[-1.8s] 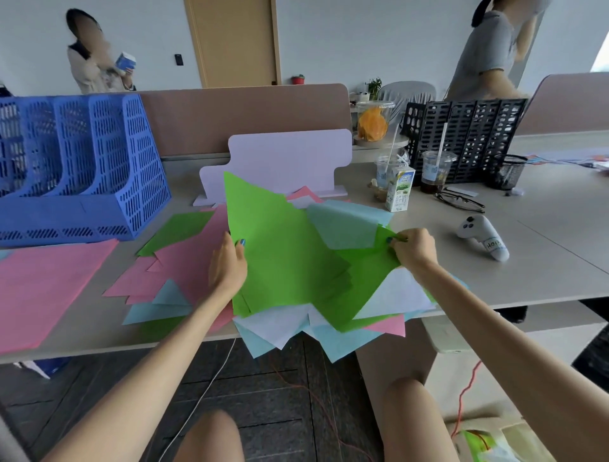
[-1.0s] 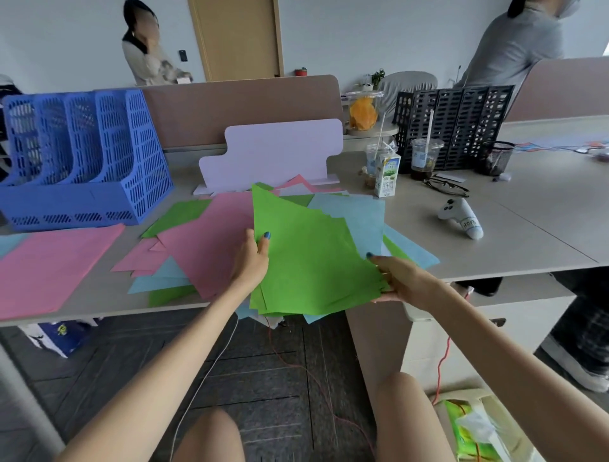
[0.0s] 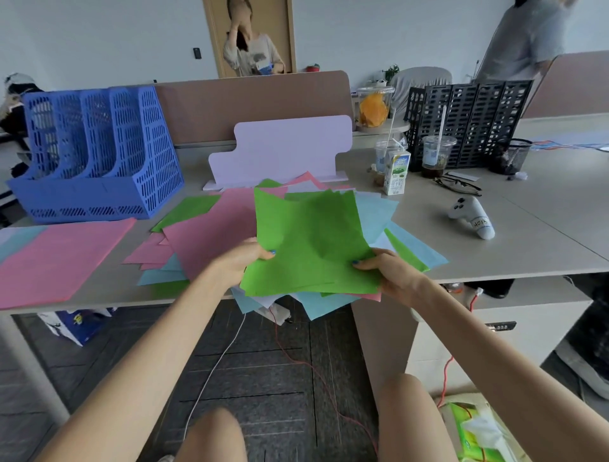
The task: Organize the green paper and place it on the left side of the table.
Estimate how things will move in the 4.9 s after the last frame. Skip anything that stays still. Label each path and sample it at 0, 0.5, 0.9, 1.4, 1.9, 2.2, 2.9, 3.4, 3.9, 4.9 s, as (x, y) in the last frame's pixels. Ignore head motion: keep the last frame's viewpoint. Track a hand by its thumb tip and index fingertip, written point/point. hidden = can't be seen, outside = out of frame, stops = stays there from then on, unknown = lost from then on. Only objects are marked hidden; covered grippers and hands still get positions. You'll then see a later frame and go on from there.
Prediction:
stack of green paper: (309, 245) (280, 238) (243, 217) (252, 216) (294, 226) (302, 230) (303, 235) (303, 242) (300, 246) (316, 238)
green paper sheet: (305, 197) (305, 197) (305, 197) (305, 197) (305, 197) (349, 203) (336, 178) (300, 189) (301, 225) hidden
light blue paper sheet: (374, 214) (357, 199) (341, 215) (330, 231) (356, 246) (356, 246) hidden hidden hidden hidden
left hand: (275, 257)/(280, 245) (242, 250)/(233, 230) (209, 242)/(200, 228) (226, 246)/(217, 236) (263, 244)/(252, 232) (270, 243)/(258, 231) (269, 246)/(254, 232) (247, 215)/(264, 232) (267, 255)/(260, 244) (281, 244)/(265, 225)
right hand: (355, 269)/(345, 257) (363, 248)/(353, 248) (367, 246)/(353, 247) (362, 250)/(354, 254) (372, 232)/(368, 238) (369, 224)/(370, 224) (362, 212)/(357, 213) (354, 208)/(336, 203) (351, 215)/(357, 208) (367, 249)/(395, 233)

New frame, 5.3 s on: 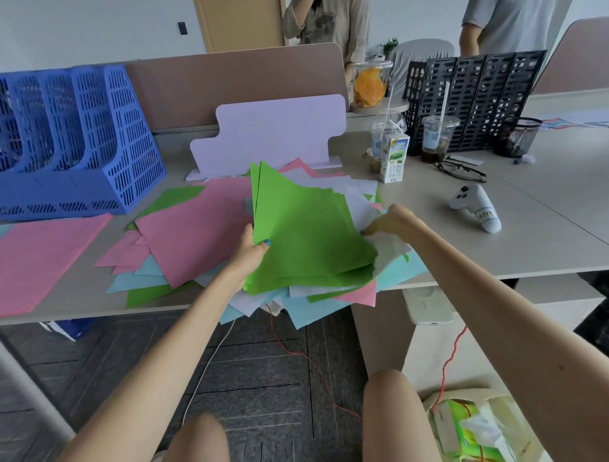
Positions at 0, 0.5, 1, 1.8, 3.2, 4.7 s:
stack of green paper: (306, 235) (301, 233) (292, 243) (304, 247) (282, 172) (279, 177)
green paper sheet: (362, 284) (378, 254) (352, 193) (297, 212) hidden hidden
left hand: (266, 242)/(249, 221) (268, 243)/(252, 225) (262, 221)/(273, 228) (272, 248)/(267, 237) (234, 177)/(233, 176) (217, 193)/(215, 183)
right hand: (367, 232)/(383, 222) (387, 172)/(388, 180) (314, 197)/(299, 183) (356, 192)/(351, 203) (315, 194)/(314, 182) (317, 170)/(331, 163)

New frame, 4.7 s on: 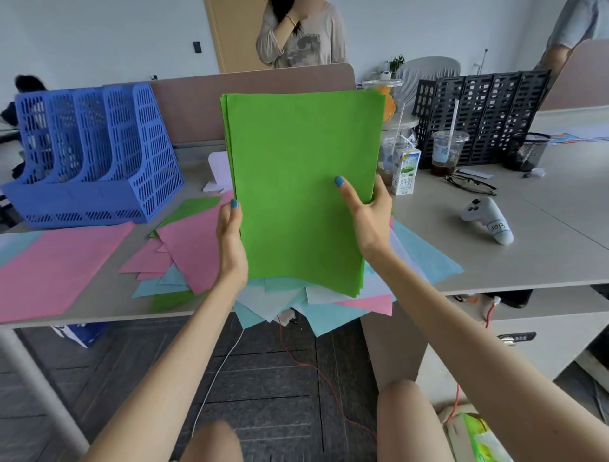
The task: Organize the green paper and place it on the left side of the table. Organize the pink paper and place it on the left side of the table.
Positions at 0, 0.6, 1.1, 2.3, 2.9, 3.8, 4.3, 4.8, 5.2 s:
stack of green paper: (302, 189) (297, 190) (260, 187) (64, 257) (79, 269) (68, 270) stops
pink paper sheet: (190, 246) (190, 246) (190, 246) (190, 246) (190, 246) (190, 246) (134, 240) (203, 226) (184, 203)
left hand: (242, 203)/(239, 194) (240, 168)/(235, 167) (200, 158)/(188, 139) outside (8, 284)/outside (127, 251)/(135, 249) (175, 249)/(170, 244) (190, 233)/(181, 216) (206, 220)/(203, 209)
right hand: (337, 183)/(350, 176) (331, 156)/(343, 145) (301, 185)/(300, 176) (100, 256)/(107, 244) (120, 265)/(130, 242) (196, 243)/(192, 240) (234, 246)/(272, 221) (270, 223)/(284, 215) (273, 221)/(270, 218)

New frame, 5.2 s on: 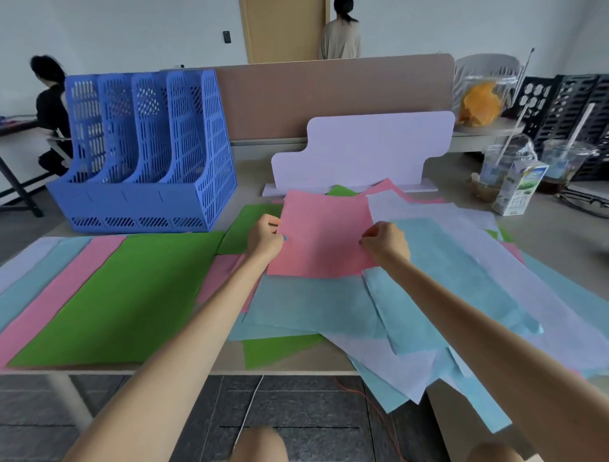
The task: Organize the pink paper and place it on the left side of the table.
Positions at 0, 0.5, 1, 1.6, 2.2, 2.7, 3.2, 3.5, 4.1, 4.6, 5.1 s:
light blue paper sheet: (319, 305) (319, 305) (319, 305) (300, 284) (284, 294) (374, 253) (423, 315) stops
pink paper sheet: (324, 235) (326, 234) (326, 235) (291, 191) (259, 200) (289, 212) (341, 221) (331, 239) (343, 253) (332, 254) (337, 258)
bunch of pink paper sheets: (221, 278) (221, 278) (221, 278) (221, 278) (221, 278) (221, 278) (221, 278) (221, 278) (250, 288) (257, 285) (252, 288)
left hand: (283, 236)/(278, 223) (292, 229)/(278, 232) (291, 234)/(270, 225) (245, 196)/(243, 201) (214, 212)/(204, 226) (242, 224)/(234, 237) (287, 232)/(282, 242) (269, 234)/(269, 244) (248, 257)/(238, 258) (235, 272)/(239, 271) (250, 271)/(214, 260)
right hand: (368, 243)/(363, 238) (358, 248)/(363, 248) (357, 252)/(359, 245) (360, 241)/(366, 248) (323, 230)/(329, 230) (409, 218)/(401, 214) (391, 215)/(394, 226) (372, 244)/(368, 238) (380, 243)/(376, 236) (371, 242)/(366, 236) (375, 247)/(370, 242)

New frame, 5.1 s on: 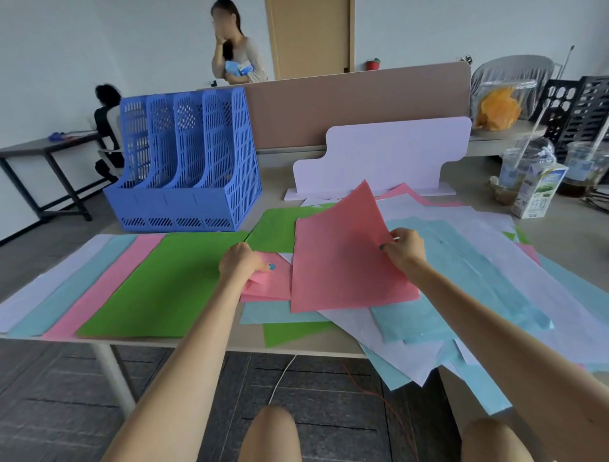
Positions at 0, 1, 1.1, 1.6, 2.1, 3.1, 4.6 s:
pink paper sheet: (349, 255) (348, 255) (348, 254) (349, 257) (349, 255) (350, 256) (356, 294)
bunch of pink paper sheets: (271, 279) (276, 266) (278, 264) (283, 263) (269, 235) (272, 38) (343, 180)
left hand: (270, 266)/(240, 256) (262, 242)/(253, 244) (260, 241)/(255, 246) (267, 243)/(263, 242) (237, 202)/(237, 207) (209, 89)/(212, 91) (254, 196)/(245, 207)
right hand: (387, 246)/(382, 242) (386, 248)/(383, 243) (387, 248)/(383, 243) (389, 249)/(385, 244) (390, 250)/(385, 246) (388, 244)/(379, 233) (401, 238)/(399, 232)

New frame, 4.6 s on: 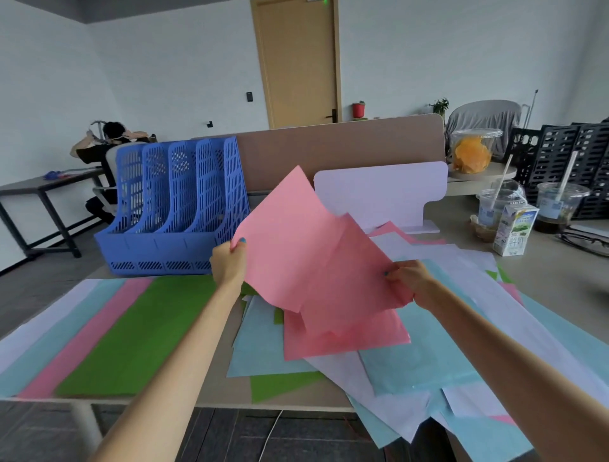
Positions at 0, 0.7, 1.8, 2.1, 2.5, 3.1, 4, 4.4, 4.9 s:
pink paper sheet: (347, 338) (347, 338) (335, 305) (331, 297) (326, 294) (342, 279) (428, 312) (437, 311) (434, 311)
bunch of pink paper sheets: (314, 257) (334, 298) (332, 294) (328, 293) (325, 293) (343, 278) (433, 311) (442, 308) (440, 307)
left hand: (242, 243)/(233, 255) (272, 305)/(280, 319) (272, 312)/(278, 331) (280, 325)/(280, 331) (285, 323)/(278, 316) (306, 293)/(288, 280) (390, 297)/(387, 282) (403, 296)/(400, 280) (404, 299)/(400, 281)
right hand: (388, 280)/(385, 275) (392, 299)/(390, 299) (362, 278)/(371, 278) (356, 281)/(361, 284) (346, 284)/(353, 280) (383, 295)/(379, 288) (477, 300)/(476, 302) (518, 292)/(528, 293) (498, 295)/(505, 288)

